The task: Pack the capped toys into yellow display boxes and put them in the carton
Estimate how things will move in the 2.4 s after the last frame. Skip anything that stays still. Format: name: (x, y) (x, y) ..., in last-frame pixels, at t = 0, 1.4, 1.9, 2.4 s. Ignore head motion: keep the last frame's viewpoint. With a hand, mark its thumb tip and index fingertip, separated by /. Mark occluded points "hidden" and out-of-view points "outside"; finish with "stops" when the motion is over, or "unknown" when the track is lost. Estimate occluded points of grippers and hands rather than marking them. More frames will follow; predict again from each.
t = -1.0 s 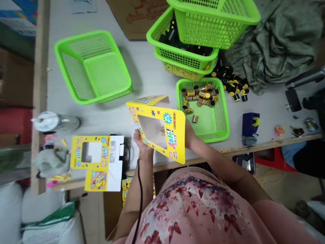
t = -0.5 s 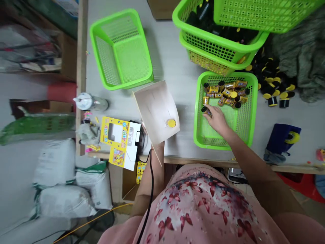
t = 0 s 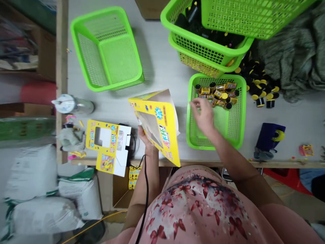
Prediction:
yellow display box: (156, 125) (165, 129) hidden hidden
yellow-capped toy: hidden hidden (211, 108) (185, 113)
left hand: (139, 123)/(154, 117) (145, 127)/(157, 120) unknown
right hand: (186, 106)/(185, 103) (175, 122)/(171, 116) (213, 108)/(208, 106) (179, 120)/(181, 110)

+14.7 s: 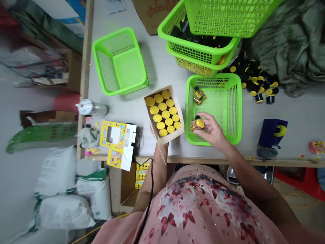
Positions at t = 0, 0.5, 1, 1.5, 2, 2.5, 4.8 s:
yellow-capped toy: (200, 124) (186, 124) (177, 124) (179, 122) (176, 124) hidden hidden
yellow-capped toy: (199, 98) (197, 95) (190, 106) (187, 104) (173, 115) hidden hidden
yellow-capped toy: hidden (197, 122) (197, 122) (197, 122) (198, 122) (171, 109) hidden
yellow-capped toy: hidden hidden (201, 93) (201, 93) (201, 93) (201, 93) (185, 116)
right hand: (193, 132)/(194, 118) (197, 99)/(199, 95) (194, 107)/(193, 106) (181, 111)/(181, 101) (196, 127)/(198, 125) (176, 109)/(175, 104) (181, 124)/(185, 116)

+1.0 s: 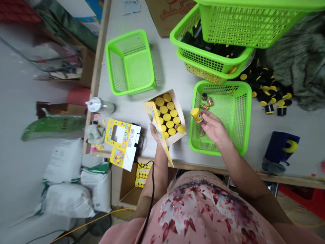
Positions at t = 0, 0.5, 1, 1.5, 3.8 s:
yellow-capped toy: (197, 115) (193, 114) (178, 120) hidden hidden
yellow-capped toy: (202, 131) (202, 131) (202, 128) (177, 116) hidden
yellow-capped toy: (209, 101) (209, 101) (209, 101) (209, 101) (190, 125)
right hand: (200, 116)/(199, 114) (186, 120)/(187, 109) (200, 133)/(202, 131) (181, 116)/(181, 110) (186, 133)/(190, 124)

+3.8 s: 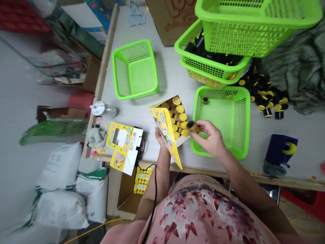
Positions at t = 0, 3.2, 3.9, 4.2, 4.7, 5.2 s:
yellow display box: (171, 125) (173, 148) (153, 138) (153, 137) (163, 133) (174, 129)
right hand: (189, 134)/(193, 127) (197, 161)/(190, 130) (161, 163)/(164, 130) (158, 158)/(165, 129) (162, 156)/(175, 126) (180, 140)/(180, 129)

